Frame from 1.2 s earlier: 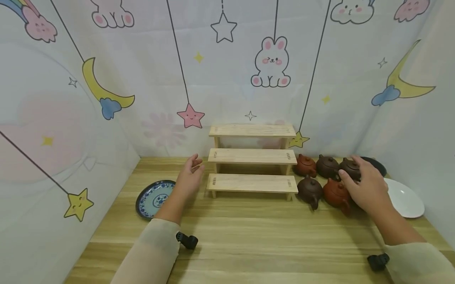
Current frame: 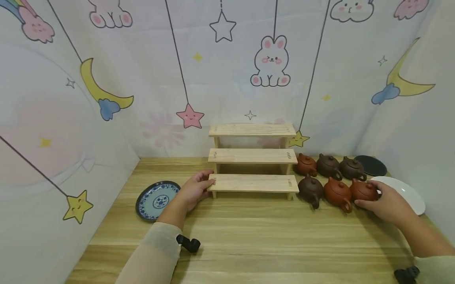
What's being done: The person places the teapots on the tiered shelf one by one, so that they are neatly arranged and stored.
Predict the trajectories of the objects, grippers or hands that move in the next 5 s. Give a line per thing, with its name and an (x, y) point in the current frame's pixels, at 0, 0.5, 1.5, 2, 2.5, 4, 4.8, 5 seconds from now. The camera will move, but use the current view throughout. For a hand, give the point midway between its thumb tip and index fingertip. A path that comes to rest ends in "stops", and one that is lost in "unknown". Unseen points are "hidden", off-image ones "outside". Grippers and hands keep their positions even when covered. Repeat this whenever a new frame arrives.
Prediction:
round red clay teapot: (364, 192) (367, 181) (271, 151) (247, 129) (237, 122) stops
right hand: (356, 189) (358, 178) (264, 148) (242, 127) (232, 119) (306, 160) (327, 180) (328, 184)

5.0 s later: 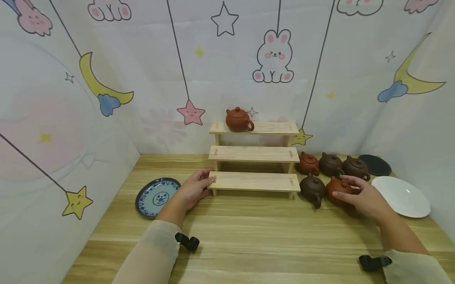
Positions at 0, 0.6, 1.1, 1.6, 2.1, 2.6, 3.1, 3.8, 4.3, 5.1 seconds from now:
round red clay teapot: (339, 191) (339, 191) (343, 178) (314, 156) (286, 125) (272, 119) stops
right hand: (331, 184) (330, 187) (333, 173) (304, 150) (277, 121) (263, 116) (264, 116) (277, 119) (291, 143) (308, 168)

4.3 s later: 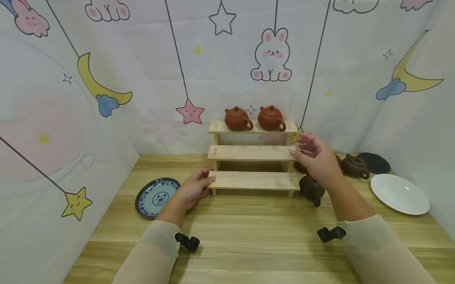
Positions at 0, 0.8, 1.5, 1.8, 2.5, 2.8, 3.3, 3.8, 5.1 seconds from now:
round dark brown teapot: (311, 189) (311, 189) (312, 186) (312, 186) (321, 176) (317, 175) (282, 169) (248, 153) (234, 147)
right hand: (290, 142) (307, 166) (301, 181) (302, 181) (311, 170) (307, 168) (273, 164) (240, 152) (231, 143)

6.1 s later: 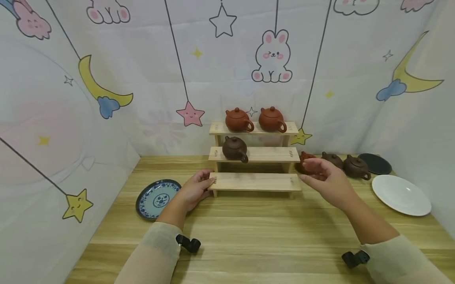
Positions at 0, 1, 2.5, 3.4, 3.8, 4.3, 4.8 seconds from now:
squat dark brown teapot: (355, 166) (356, 167) (360, 158) (317, 157) (291, 155) (272, 149) (269, 147)
right hand: (296, 168) (353, 157) (354, 153) (307, 152) (282, 151) (265, 146) (262, 144)

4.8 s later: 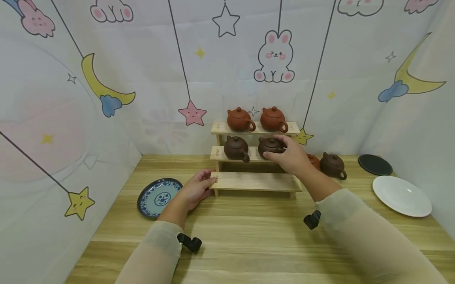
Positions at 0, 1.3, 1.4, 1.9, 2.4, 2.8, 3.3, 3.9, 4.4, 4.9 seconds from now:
round dark brown teapot: (332, 165) (332, 165) (332, 165) (332, 165) (332, 164) (332, 164) (338, 164) (333, 173) (304, 184) (265, 184)
right hand: (263, 144) (323, 159) (327, 159) (329, 158) (326, 159) (326, 159) (331, 158) (325, 168) (296, 179) (259, 180)

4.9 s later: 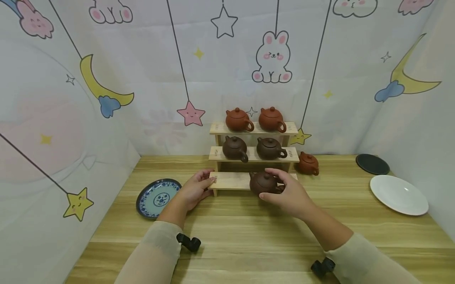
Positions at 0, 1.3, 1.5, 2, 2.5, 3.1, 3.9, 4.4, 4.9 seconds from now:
round dark brown teapot: (264, 184) (232, 176) stops
right hand: (258, 180) (227, 172) (231, 174) (259, 175) (282, 175) (305, 166) (301, 158) (300, 158) (306, 161)

